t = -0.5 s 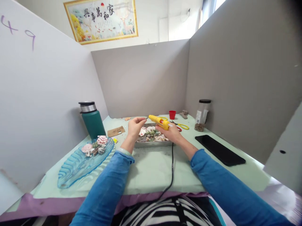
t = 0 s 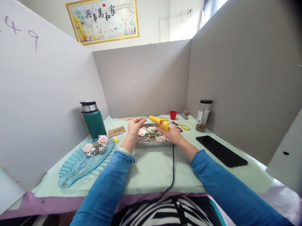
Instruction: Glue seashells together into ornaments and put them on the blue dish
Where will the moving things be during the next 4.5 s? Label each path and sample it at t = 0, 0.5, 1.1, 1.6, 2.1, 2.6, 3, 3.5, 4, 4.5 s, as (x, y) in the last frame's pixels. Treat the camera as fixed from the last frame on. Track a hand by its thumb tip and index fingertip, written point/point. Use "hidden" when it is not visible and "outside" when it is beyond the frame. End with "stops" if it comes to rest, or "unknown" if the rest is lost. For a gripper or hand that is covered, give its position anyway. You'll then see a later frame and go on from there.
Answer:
yellow hot glue gun: (160, 123) (158, 125) (156, 128) (155, 129) (154, 130) (156, 130) (155, 130) (158, 132) (156, 136) (157, 135)

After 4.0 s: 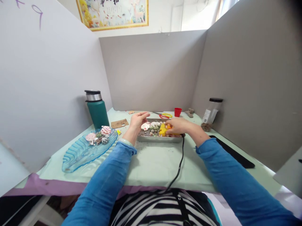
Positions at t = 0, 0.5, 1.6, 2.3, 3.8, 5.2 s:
small seashell ornament: (149, 114) (148, 113) (153, 116) (155, 116) (149, 113) (150, 112)
left hand: (151, 114)/(148, 113) (149, 112)/(146, 112) (154, 116)/(152, 116) (156, 117)/(154, 117) (150, 114)/(147, 114) (150, 113)/(147, 113)
right hand: (165, 132)/(165, 128) (151, 134)/(149, 132) (160, 114)/(160, 117) (158, 116)/(159, 115) (150, 129)/(150, 128) (154, 115)/(155, 117)

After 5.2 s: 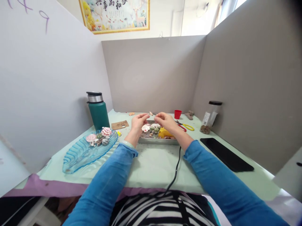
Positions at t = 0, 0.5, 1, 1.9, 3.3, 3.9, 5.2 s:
left hand: (151, 115)/(148, 115) (152, 116)/(150, 115) (154, 117)/(151, 116) (156, 118)/(153, 117) (156, 117)/(154, 116) (152, 116)/(151, 115) (157, 118)/(154, 115)
right hand: (155, 117)/(155, 119) (157, 115)/(157, 115) (157, 115)/(156, 115) (157, 117)/(156, 116) (157, 116)/(157, 117) (160, 114)/(159, 112) (158, 116)/(159, 120)

